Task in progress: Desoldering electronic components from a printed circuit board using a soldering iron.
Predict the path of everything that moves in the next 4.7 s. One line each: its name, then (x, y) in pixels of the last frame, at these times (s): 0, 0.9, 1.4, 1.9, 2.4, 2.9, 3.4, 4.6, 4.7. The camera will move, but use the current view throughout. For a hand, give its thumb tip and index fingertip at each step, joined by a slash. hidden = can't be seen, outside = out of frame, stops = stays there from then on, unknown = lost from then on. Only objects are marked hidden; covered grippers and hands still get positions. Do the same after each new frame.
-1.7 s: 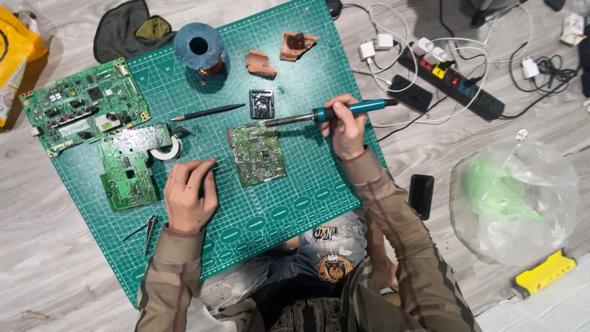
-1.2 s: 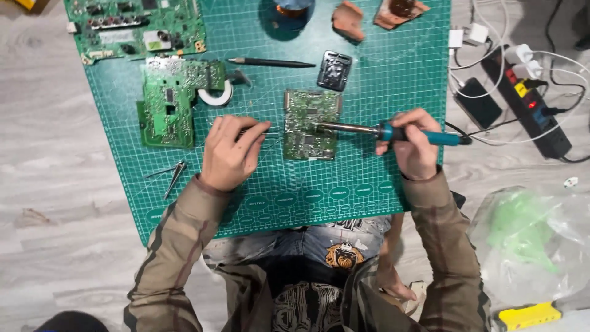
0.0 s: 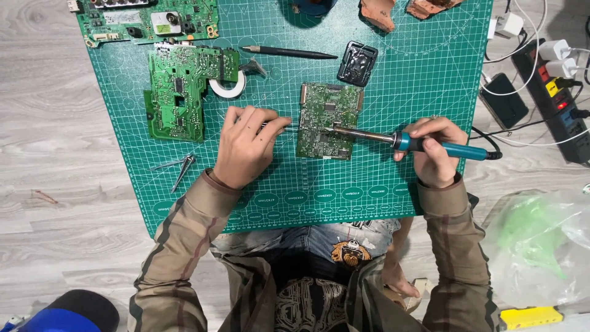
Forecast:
teal-handled soldering iron: (404, 141) (419, 125) (415, 122) (422, 122) (429, 123) stops
thin black tweezers: (266, 125) (282, 128) hidden hidden hidden hidden hidden hidden hidden
left hand: (282, 119)/(290, 119) (282, 119)/(291, 119) (292, 113)/(301, 113) (283, 118)/(297, 115) (286, 120)/(296, 113) (288, 111)/(302, 107) (286, 110)/(301, 109) (281, 111)/(304, 109) (280, 110)/(303, 108)
right hand: (427, 142)/(414, 138) (446, 124)/(429, 119) (438, 122)/(423, 118) (448, 123)/(433, 117) (461, 124)/(445, 119) (460, 126)/(445, 122) stops

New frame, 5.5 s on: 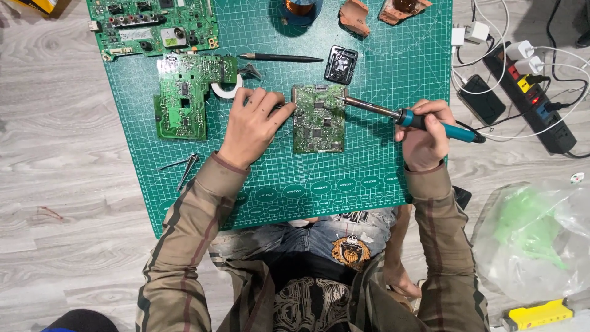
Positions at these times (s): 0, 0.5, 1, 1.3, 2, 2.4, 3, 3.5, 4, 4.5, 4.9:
teal-handled soldering iron: (407, 118) (407, 118) (387, 132) (383, 134) (374, 138) (369, 138) stops
left hand: (284, 101)/(292, 105) (276, 104)/(292, 105) (258, 122)/(278, 123) (264, 123)/(282, 123) (268, 123)/(289, 122) (270, 125)/(289, 123) (273, 126)/(288, 122) stops
right hand: (432, 116)/(420, 115) (432, 116)/(419, 116) (408, 128)/(398, 128) (404, 131)/(393, 131) (392, 137)/(382, 135) (386, 136)/(377, 135) stops

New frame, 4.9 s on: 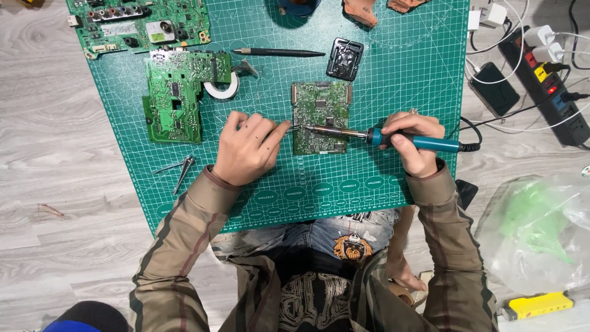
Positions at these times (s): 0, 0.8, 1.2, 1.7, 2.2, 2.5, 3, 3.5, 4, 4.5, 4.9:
teal-handled soldering iron: (375, 137) (373, 136) (380, 134) (392, 128) (392, 123) (390, 124) (389, 124) (389, 125) (379, 128) stops
thin black tweezers: (288, 128) (287, 128) (286, 128) (272, 131) (279, 143) (280, 141) (283, 136) (284, 137) (286, 134) (283, 132) (282, 130)
left hand: (275, 126)/(290, 121) (275, 126)/(290, 121) (276, 126)/(288, 120) (270, 123)/(279, 114) (281, 127)/(287, 123) stops
right hand: (393, 134)/(384, 133) (390, 135)/(382, 134) (400, 133)/(388, 131) (415, 126)/(402, 124) (415, 118)/(401, 117) (413, 119)/(400, 117) (411, 121)/(398, 120) (410, 121)/(398, 120) (398, 125)/(388, 124) (390, 129)/(383, 127) (392, 130)/(384, 127)

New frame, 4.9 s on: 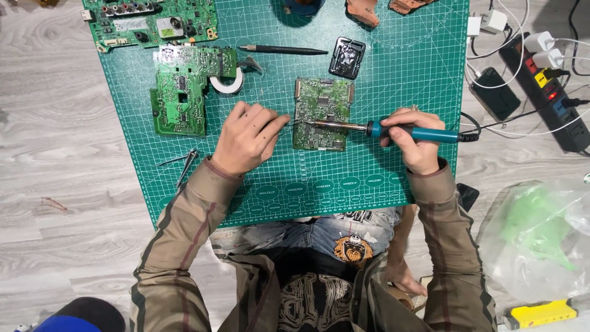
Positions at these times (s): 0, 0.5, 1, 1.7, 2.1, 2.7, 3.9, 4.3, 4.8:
teal-handled soldering iron: (376, 129) (380, 129) (389, 124) (378, 133) (377, 133) stops
thin black tweezers: (285, 123) (280, 121) (258, 115) stops
left hand: (278, 118)/(289, 117) (278, 116)/(285, 113) (282, 128)/(277, 120) (284, 128)/(286, 127) (286, 125)/(286, 127) (286, 125)/(288, 124) (286, 124)/(290, 123) (288, 125)/(289, 123) (284, 122)/(283, 120)
right hand: (391, 128)/(383, 126) (399, 127)/(389, 126) (409, 122)/(398, 120) (395, 132)/(386, 130) (394, 132)/(385, 130) (389, 132)/(382, 130) stops

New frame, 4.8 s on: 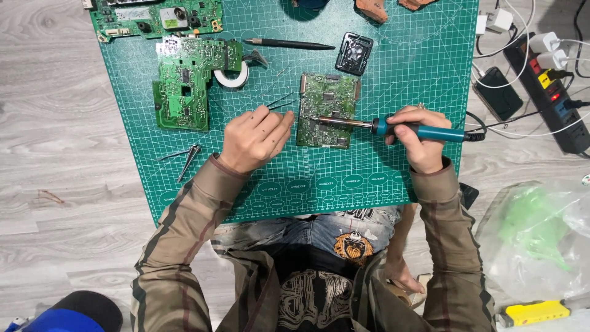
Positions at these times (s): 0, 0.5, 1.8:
left hand: (291, 116)/(290, 113) (288, 111)/(285, 110) (281, 109)/(286, 103)

